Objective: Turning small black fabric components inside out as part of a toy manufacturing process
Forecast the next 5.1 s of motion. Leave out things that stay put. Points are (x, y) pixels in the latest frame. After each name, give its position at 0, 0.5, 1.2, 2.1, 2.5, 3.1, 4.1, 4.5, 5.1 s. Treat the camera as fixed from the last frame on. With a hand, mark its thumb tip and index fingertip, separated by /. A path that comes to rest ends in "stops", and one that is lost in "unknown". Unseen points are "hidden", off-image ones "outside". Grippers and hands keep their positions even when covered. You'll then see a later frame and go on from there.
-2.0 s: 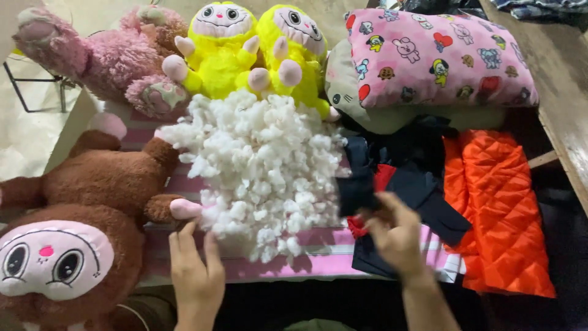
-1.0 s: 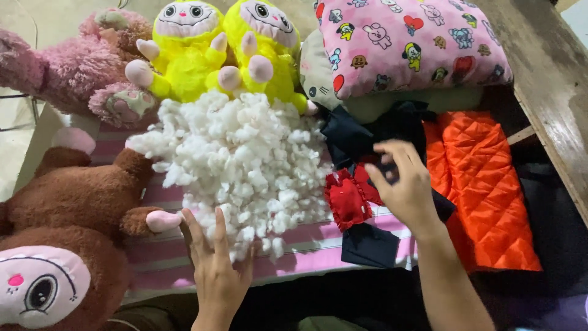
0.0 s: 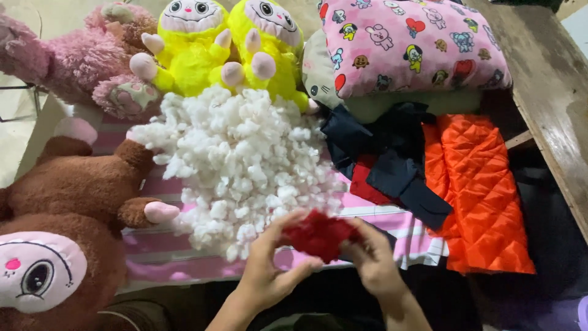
red stuffed fabric pouch: (320, 235) (348, 203) (355, 127) stops
bunch of dark fabric squares: (409, 188) (409, 188) (409, 188) (485, 169) (508, 173) (507, 182) (427, 202) (421, 181) hidden
stack of red and black fabric squares: (366, 181) (366, 181) (366, 181) (366, 181) (391, 172) (389, 161) (386, 135) (413, 208) (406, 210)
left hand: (322, 263)/(305, 212) (293, 234)/(292, 218) (239, 247)/(241, 249) (379, 227)/(377, 224) (392, 185)/(400, 170) (375, 175)/(381, 161) (382, 169)/(381, 145) (415, 228)/(424, 219) (395, 161)/(398, 125)
right hand: (340, 239)/(330, 224) (357, 216)/(357, 199) (381, 140)/(368, 129) (451, 182)/(446, 183) (461, 185)/(453, 184) (474, 189)/(466, 186) (434, 205)/(420, 193) (485, 229)/(473, 221) (403, 203)/(416, 184)

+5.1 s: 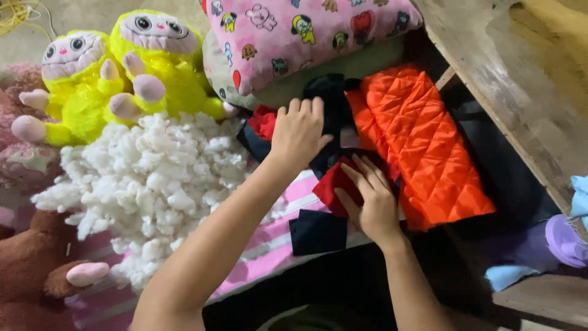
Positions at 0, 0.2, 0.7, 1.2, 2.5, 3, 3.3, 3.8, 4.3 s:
black sewn fabric square: (314, 236) (314, 236) (314, 236) (314, 236) (205, 221) (102, 253) outside (107, 280) (170, 232)
black sewn fabric square: (322, 229) (322, 229) (322, 229) (322, 229) (324, 215) (346, 167) stops
black fabric scrap: (326, 147) (323, 141) (328, 146) (328, 136) (318, 131) stops
left hand: (327, 141)/(316, 106) (304, 128)/(308, 111) (316, 125)/(325, 116) (318, 156)/(325, 152) (199, 227)/(201, 215) (98, 261)/(66, 268) outside (96, 281)/(89, 277) (174, 228)/(169, 211)
right hand: (336, 186)/(343, 163) (334, 190)/(342, 168) (332, 190)/(341, 168) (334, 189)/(342, 166) (329, 216)/(324, 211) (338, 185)/(335, 172) (220, 289)/(210, 284) (181, 258)/(171, 255) (209, 237)/(196, 240)

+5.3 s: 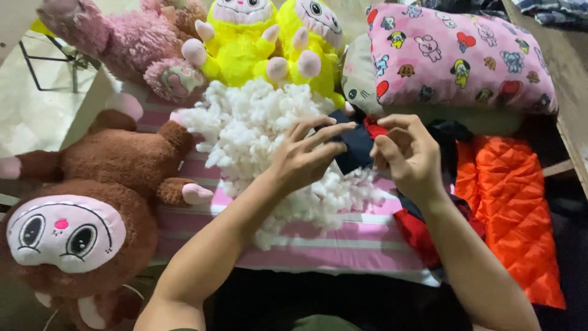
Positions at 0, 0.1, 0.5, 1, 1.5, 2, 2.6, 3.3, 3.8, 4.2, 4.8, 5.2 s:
black sewn fabric square: (353, 144) (347, 145) (342, 150) (353, 141) (352, 146) (358, 156) (353, 153) (354, 171) (363, 159) (353, 152) (354, 150) (348, 147)
left hand: (339, 145)/(343, 149) (343, 147)/(343, 153) (338, 145)/(352, 156) (345, 152)/(351, 166) (347, 153)/(353, 167) (345, 153)/(340, 150) (342, 146)/(350, 146) (349, 153)/(366, 144) (349, 156)/(359, 155) (350, 162)/(347, 149) (345, 149)/(353, 148) (344, 150)/(351, 146)
right hand: (379, 136)/(379, 124) (368, 135)/(368, 116) (345, 155)/(349, 143) (342, 159)/(364, 122) (341, 161)/(361, 122) (349, 157)/(358, 147) (364, 147)/(366, 144) (358, 159)/(347, 155) (375, 144)/(372, 154) (380, 152)/(370, 153) (377, 143)/(371, 149) (358, 149)/(363, 146)

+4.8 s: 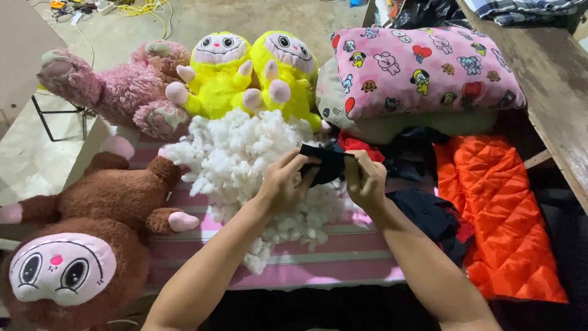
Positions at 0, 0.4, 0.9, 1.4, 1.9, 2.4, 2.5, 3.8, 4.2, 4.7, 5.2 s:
black sewn fabric square: (324, 164) (318, 162) (316, 170) (317, 168) (320, 163) (317, 164) (315, 165) (311, 165) (323, 161) (322, 153) (322, 154)
left hand: (315, 164)/(320, 163) (314, 165)/(318, 160) (318, 175)/(323, 174) (312, 172)/(323, 175) (313, 169)/(320, 174) (308, 166)/(313, 168) (308, 165)/(311, 164) (304, 165)/(311, 158) (306, 170)/(312, 166) (321, 165)/(318, 149) (308, 160)/(315, 161)
right hand: (347, 155)/(343, 161) (330, 163)/(334, 159) (328, 168)/(325, 164) (323, 169)/(322, 165) (321, 169)/(334, 175) (328, 167)/(319, 161) (330, 170)/(318, 162) (319, 177)/(315, 169) (321, 169)/(323, 166) (327, 164)/(332, 162) (337, 163)/(333, 158)

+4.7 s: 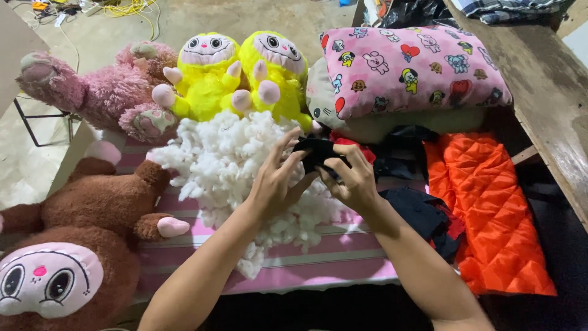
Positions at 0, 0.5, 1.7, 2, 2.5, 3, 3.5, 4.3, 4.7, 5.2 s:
black sewn fabric square: (315, 154) (314, 155) (312, 167) (312, 169) (310, 167) (294, 148) (296, 151) (305, 162) (310, 166) (311, 169)
left hand: (314, 167)/(310, 151) (301, 162)/(308, 163) (310, 174)/(307, 176) (317, 176)/(310, 174) (306, 174)/(312, 164) (290, 155)/(288, 145) (292, 149)/(291, 145) (311, 167)/(310, 158) (307, 178)/(319, 158) (310, 181)/(320, 144)
right hand: (320, 165)/(325, 163) (330, 164)/(326, 160) (317, 170)/(324, 174) (317, 173)/(328, 177) (325, 173)/(325, 171) (324, 163)/(322, 159) (310, 175)/(311, 169) (323, 161)/(328, 159) (319, 162)/(323, 159) (321, 163)/(322, 159)

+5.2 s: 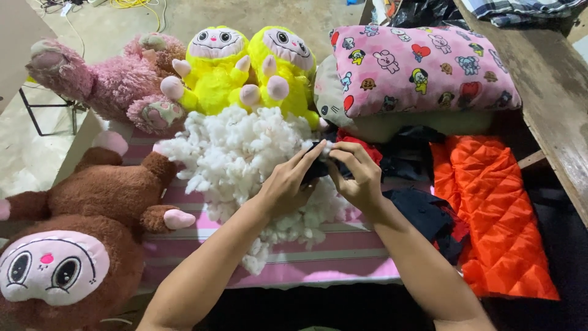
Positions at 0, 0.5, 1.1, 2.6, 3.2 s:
left hand: (315, 177)/(327, 140) (318, 183)/(329, 148) (306, 175)/(328, 144) (318, 171)/(322, 166) (317, 170)/(321, 159)
right hand: (327, 159)/(328, 155) (323, 161)/(320, 160) (324, 165)/(323, 169) (331, 158)/(334, 162) (332, 154)/(332, 151)

